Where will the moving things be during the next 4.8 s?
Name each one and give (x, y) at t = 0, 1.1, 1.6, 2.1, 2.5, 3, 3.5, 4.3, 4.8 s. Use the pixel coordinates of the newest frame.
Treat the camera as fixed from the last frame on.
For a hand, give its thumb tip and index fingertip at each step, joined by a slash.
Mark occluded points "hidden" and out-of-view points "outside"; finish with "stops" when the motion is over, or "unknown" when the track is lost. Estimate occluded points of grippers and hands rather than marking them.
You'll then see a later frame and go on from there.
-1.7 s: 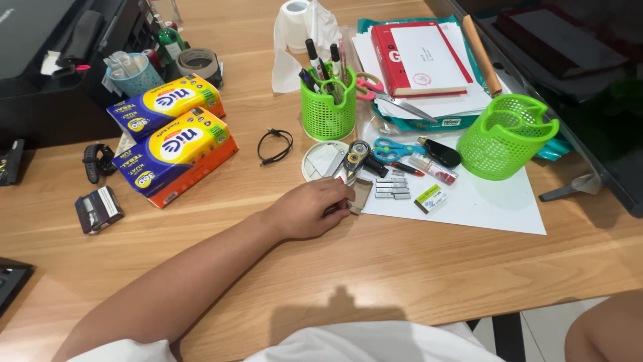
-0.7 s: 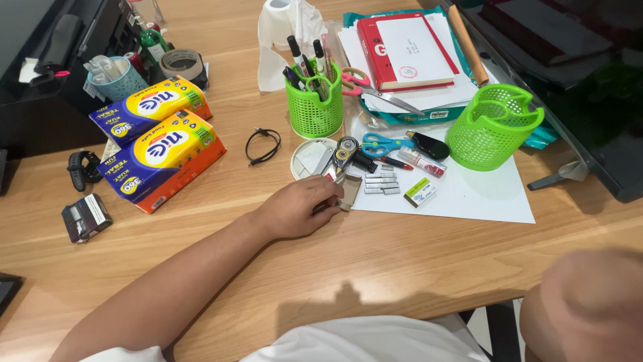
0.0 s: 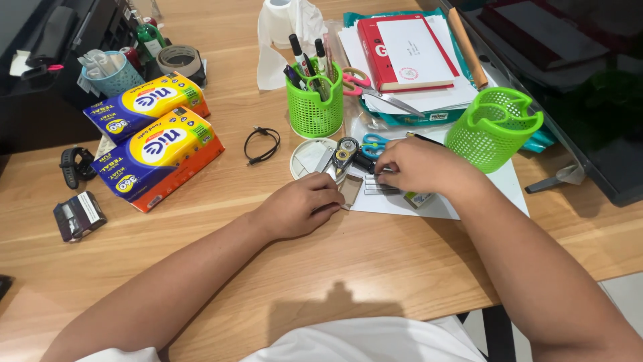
silver staple strip: (372, 177) (373, 180) (375, 179) (364, 172) (352, 182) stops
right hand: (380, 177)/(378, 174) (378, 180)/(378, 178) (381, 181)/(380, 178) (373, 174)/(368, 171) (360, 184)/(357, 182) (358, 183)/(356, 178) (355, 186)/(352, 176) (401, 166)/(392, 168) (397, 176)/(389, 175)

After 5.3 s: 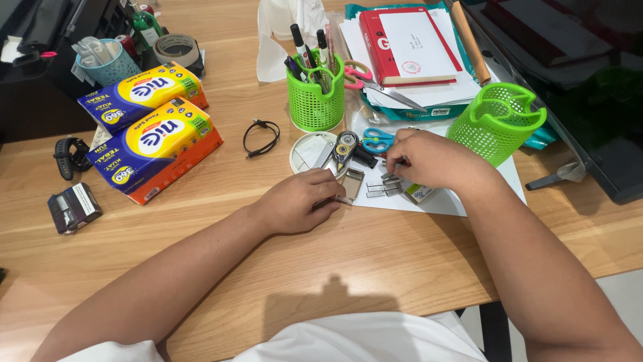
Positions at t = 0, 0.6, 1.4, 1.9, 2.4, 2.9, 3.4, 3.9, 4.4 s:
silver staple strip: (388, 176) (389, 174) (380, 167) (353, 179) stops
right hand: (397, 171)/(392, 172) (398, 172)/(392, 170) (388, 169)/(383, 167) (360, 182)/(357, 179) (358, 182)/(356, 180) (363, 188)/(357, 187) (393, 164)/(380, 163) (397, 174)/(392, 172) (392, 180)/(390, 178)

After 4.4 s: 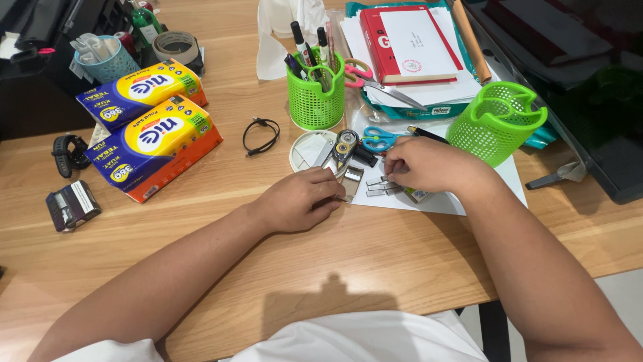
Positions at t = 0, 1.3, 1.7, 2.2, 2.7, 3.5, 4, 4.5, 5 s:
silver staple strip: (388, 178) (381, 169) (351, 181) stops
silver staple strip: (391, 185) (391, 185) hidden hidden hidden (391, 185) (390, 176) (386, 173) (384, 175)
right hand: (392, 178)/(391, 177) (390, 171)/(387, 168) (360, 182)/(357, 179) (361, 182)/(357, 181) (369, 179)/(356, 184) (395, 182)/(394, 181) (398, 178)/(396, 176) (394, 179)/(387, 171) (393, 181)/(380, 174)

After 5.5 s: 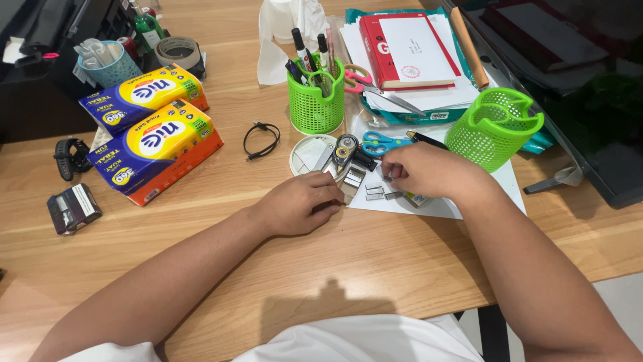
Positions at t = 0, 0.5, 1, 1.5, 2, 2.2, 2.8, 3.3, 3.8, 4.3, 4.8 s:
silver staple strip: (387, 179) (364, 177) (350, 185) stops
silver staple strip: (394, 195) hidden hidden hidden hidden hidden hidden (391, 195) (389, 192) (383, 168) (365, 168)
right hand: (396, 184)/(386, 176) (371, 180)/(364, 174) (354, 192)/(354, 186) (355, 189)/(353, 186) (355, 187)/(354, 183) (352, 191)/(352, 184) (355, 186)/(354, 180) (399, 196)/(394, 186) (397, 195)/(394, 189) (391, 174)/(377, 164) (374, 176)/(364, 167)

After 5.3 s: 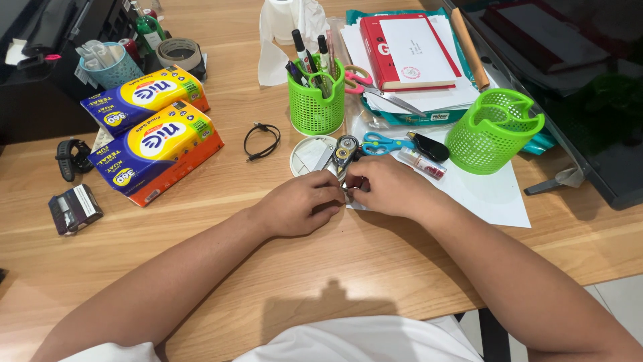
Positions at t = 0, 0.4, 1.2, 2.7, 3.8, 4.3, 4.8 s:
small cardboard staple tray: (348, 188) (350, 186) (353, 182) (354, 182) (354, 179) stops
right hand: (352, 192)/(351, 187) (359, 187)/(356, 186) (389, 174)/(382, 172) (374, 171)/(365, 166) (371, 168)/(363, 166) (380, 163)/(368, 168) (380, 169)/(367, 170)

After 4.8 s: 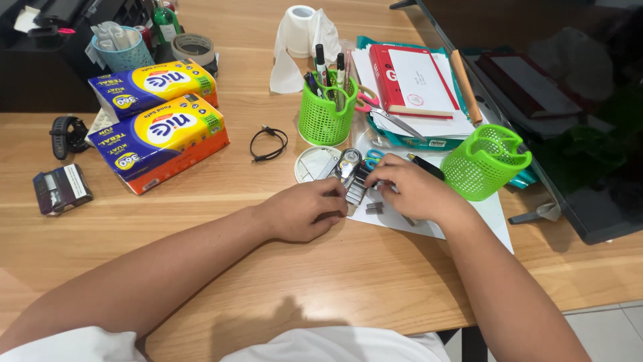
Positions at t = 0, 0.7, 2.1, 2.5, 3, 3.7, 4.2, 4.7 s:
small cardboard staple tray: (357, 189) (357, 190) (360, 202) stops
silver staple strip: (375, 205) (372, 204) (361, 189) (360, 193) (359, 191) stops
left hand: (336, 220)/(346, 211) (336, 218)/(349, 208) (336, 226)/(352, 216) (336, 227)/(350, 218) stops
right hand: (380, 187)/(368, 187) (380, 205)/(370, 203) (366, 195)/(360, 186) (365, 197)/(362, 192) (372, 194)/(365, 190) (475, 327)/outside (374, 196)/(379, 188) (377, 214)/(372, 208)

